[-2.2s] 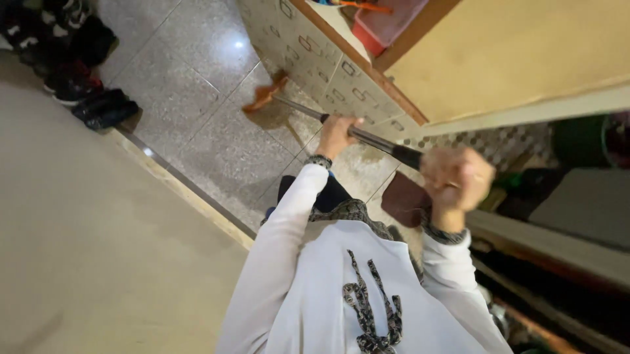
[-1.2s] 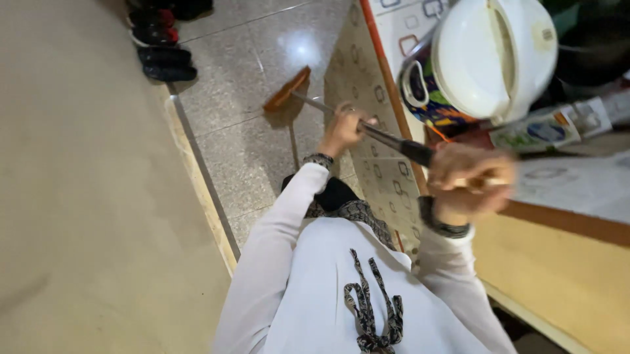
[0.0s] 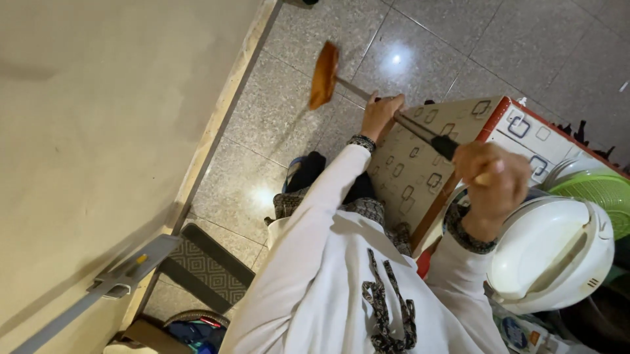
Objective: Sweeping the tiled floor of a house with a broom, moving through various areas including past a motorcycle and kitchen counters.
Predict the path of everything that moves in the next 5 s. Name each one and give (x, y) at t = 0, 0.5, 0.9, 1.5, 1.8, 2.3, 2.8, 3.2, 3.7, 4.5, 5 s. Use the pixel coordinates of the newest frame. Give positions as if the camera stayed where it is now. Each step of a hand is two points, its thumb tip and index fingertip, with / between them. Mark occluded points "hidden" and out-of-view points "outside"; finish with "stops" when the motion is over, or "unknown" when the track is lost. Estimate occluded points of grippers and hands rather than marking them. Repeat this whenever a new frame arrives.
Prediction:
broom with orange bristles and metal handle: (404, 121) (371, 136) (439, 137) (381, 79) (410, 55) (405, 25) outside outside outside (474, 9) (411, 106)
left hand: (401, 104)/(397, 106) (357, 138)/(351, 134) (422, 132)/(423, 130) (365, 88)/(362, 88) (405, 72)/(402, 75) (376, 57)/(374, 56) (478, 17)/(464, 19) (459, 3)/(455, 1) outside (449, 53)/(444, 50) (374, 145)/(373, 146)
right hand: (506, 165)/(474, 178) (526, 135)/(493, 144) (535, 188)/(512, 202) (534, 100)/(494, 108) (453, 52)/(441, 89) (605, 16)/(542, 38) outside outside outside (511, 8)/(512, 20) (522, 52)/(471, 83)

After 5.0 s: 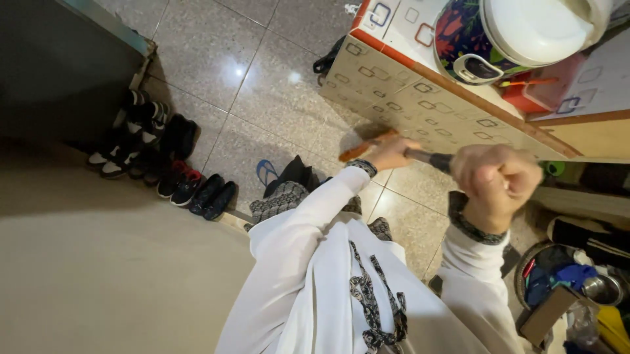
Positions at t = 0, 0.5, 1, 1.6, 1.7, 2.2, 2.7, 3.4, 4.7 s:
broom with orange bristles and metal handle: (417, 154) (295, 91) (215, 4) outside outside outside outside outside outside
left hand: (414, 157)/(414, 156) (300, 89)/(297, 88) (246, 23)/(239, 25) outside outside outside outside outside outside
right hand: (503, 168)/(496, 182) (335, 119)/(338, 132) outside outside outside outside outside outside outside

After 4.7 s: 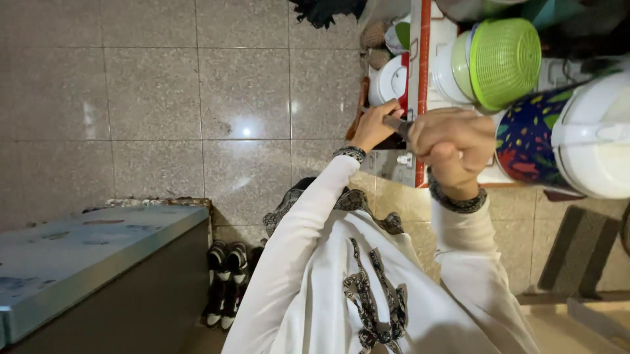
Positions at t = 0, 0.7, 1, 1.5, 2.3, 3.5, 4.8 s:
broom with orange bristles and metal handle: (392, 122) (409, 36) (360, 18) outside outside outside outside
left hand: (401, 111)/(394, 112) (405, 42)/(404, 37) (357, 45)/(354, 38) outside outside outside outside
right hand: (453, 148)/(431, 152) (584, 16)/(531, 28) outside outside outside outside outside

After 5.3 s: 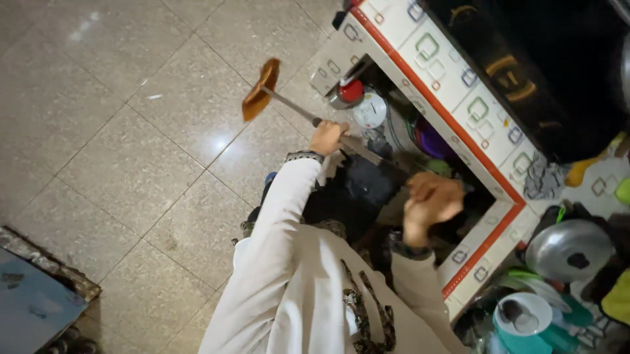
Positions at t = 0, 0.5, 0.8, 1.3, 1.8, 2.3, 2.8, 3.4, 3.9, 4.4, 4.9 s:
broom with orange bristles and metal handle: (354, 147) (378, 120) (329, 50) (308, 13) (284, 129) (288, 148) (274, 209) (211, 225) (163, 209) (116, 288) (103, 281)
left hand: (346, 141)/(351, 132) (374, 125)/(378, 118) (320, 63)/(322, 56) (296, 37)/(290, 32) (288, 135)/(285, 142) (266, 119)/(270, 122) (267, 188)/(265, 190) (213, 203)/(211, 205) (176, 174)/(173, 175) (149, 251)/(142, 256) (128, 222)/(127, 221)
right hand: (468, 189)/(445, 192) (527, 103)/(508, 97) (411, 27)/(411, 40) outside (283, 45)/(299, 54) (383, 160)/(382, 138) (293, 217)/(305, 203) (190, 199)/(200, 183) (132, 265)/(151, 251) (9, 319)/(33, 300) outside

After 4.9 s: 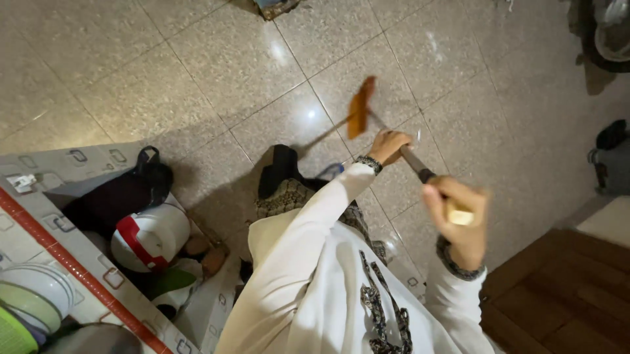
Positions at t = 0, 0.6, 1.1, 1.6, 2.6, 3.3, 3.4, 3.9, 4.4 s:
broom with orange bristles and metal handle: (409, 157) (386, 93) (494, 98) (452, 70) outside outside outside outside outside
left hand: (405, 148)/(407, 149) (364, 93)/(367, 92) (475, 107)/(468, 109) (417, 75)/(417, 74) (449, 35)/(456, 29) outside (487, 3)/(485, 1) outside outside
right hand: (435, 186)/(437, 199) (483, 105)/(476, 122) (561, 105)/(566, 119) (552, 83)/(541, 96) outside outside outside outside outside

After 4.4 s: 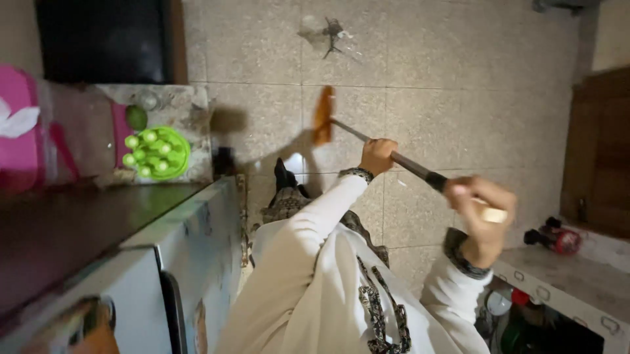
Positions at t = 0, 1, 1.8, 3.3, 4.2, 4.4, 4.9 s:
broom with orange bristles and metal handle: (404, 161) (428, 71) outside outside outside outside outside
left hand: (391, 156)/(389, 156) (413, 90)/(412, 88) (352, 23)/(351, 24) outside outside outside outside
right hand: (457, 185)/(456, 200) (491, 34)/(491, 61) outside outside outside outside outside

